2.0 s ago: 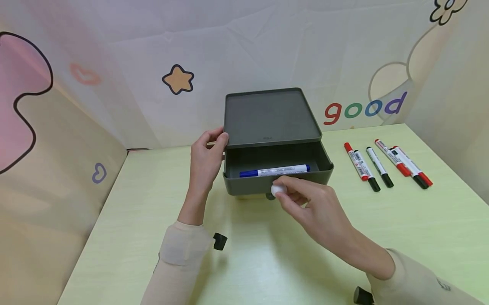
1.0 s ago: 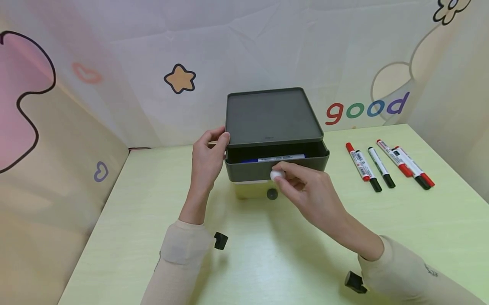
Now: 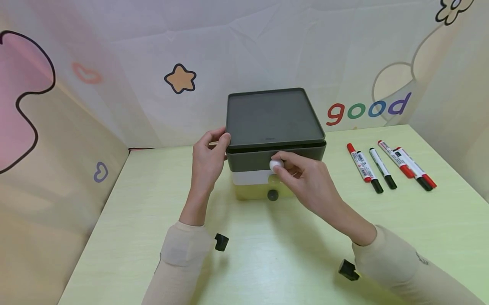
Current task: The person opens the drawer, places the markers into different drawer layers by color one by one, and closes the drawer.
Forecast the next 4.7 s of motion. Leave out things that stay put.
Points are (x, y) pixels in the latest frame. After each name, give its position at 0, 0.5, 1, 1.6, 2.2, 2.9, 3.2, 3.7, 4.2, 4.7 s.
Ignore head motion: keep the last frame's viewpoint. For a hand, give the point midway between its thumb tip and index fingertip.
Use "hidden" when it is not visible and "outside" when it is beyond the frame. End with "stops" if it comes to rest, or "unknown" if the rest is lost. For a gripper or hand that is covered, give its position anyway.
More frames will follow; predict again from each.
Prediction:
white drawer with yellow knob: (268, 178) (268, 178) (268, 178) (268, 178) (273, 176) (273, 179) (273, 181) (276, 186) (278, 192) (279, 195)
right hand: (274, 165) (273, 161) (281, 165) (276, 179) (272, 179) (273, 181) (273, 184) (274, 195) (276, 206) (278, 214)

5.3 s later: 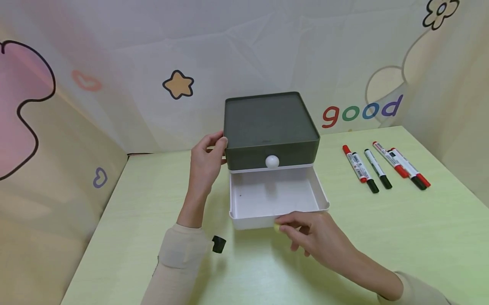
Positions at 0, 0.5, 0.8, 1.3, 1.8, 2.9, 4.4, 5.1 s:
right hand: (277, 223) (279, 231) (278, 238) (276, 243) (276, 243) (287, 246) (360, 197) (390, 172)

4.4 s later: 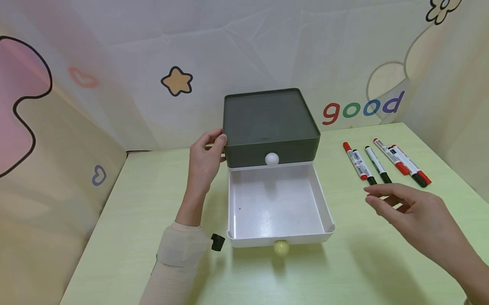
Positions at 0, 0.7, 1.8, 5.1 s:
right hand: (361, 195) (391, 170) (422, 150) unknown

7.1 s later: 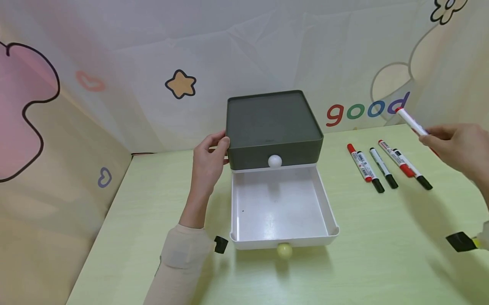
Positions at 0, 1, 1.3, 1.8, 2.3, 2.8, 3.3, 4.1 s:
slim white marker with red cap: (419, 130) (385, 129) (376, 135) (355, 141) (327, 158) (306, 175) (290, 193) (276, 216)
right hand: (413, 139) (383, 142) (374, 146) (359, 152) (330, 167) (310, 179) (297, 196) (284, 214)

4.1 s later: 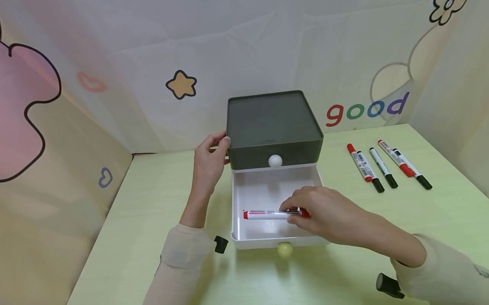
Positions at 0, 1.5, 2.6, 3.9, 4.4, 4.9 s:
slim white marker with red cap: (277, 215) (279, 237) stops
right hand: (285, 213) (297, 202) (348, 158) (382, 137) (378, 142) (370, 148)

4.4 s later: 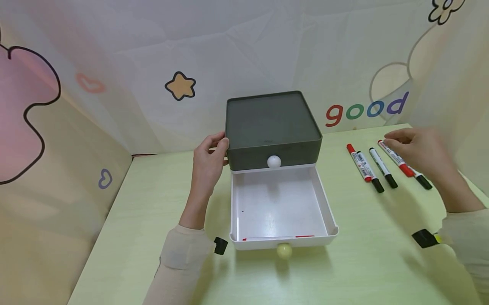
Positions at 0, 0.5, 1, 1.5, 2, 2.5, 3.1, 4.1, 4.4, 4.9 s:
red marker with printed label: (359, 163) (359, 163) (359, 163) (359, 163) (357, 161) (355, 161) (355, 160) (356, 152) (358, 151) (360, 148)
right hand: (378, 142) (369, 148) (360, 154) (355, 159) (352, 164) (354, 165) (355, 166) (353, 158) (354, 157) (357, 154)

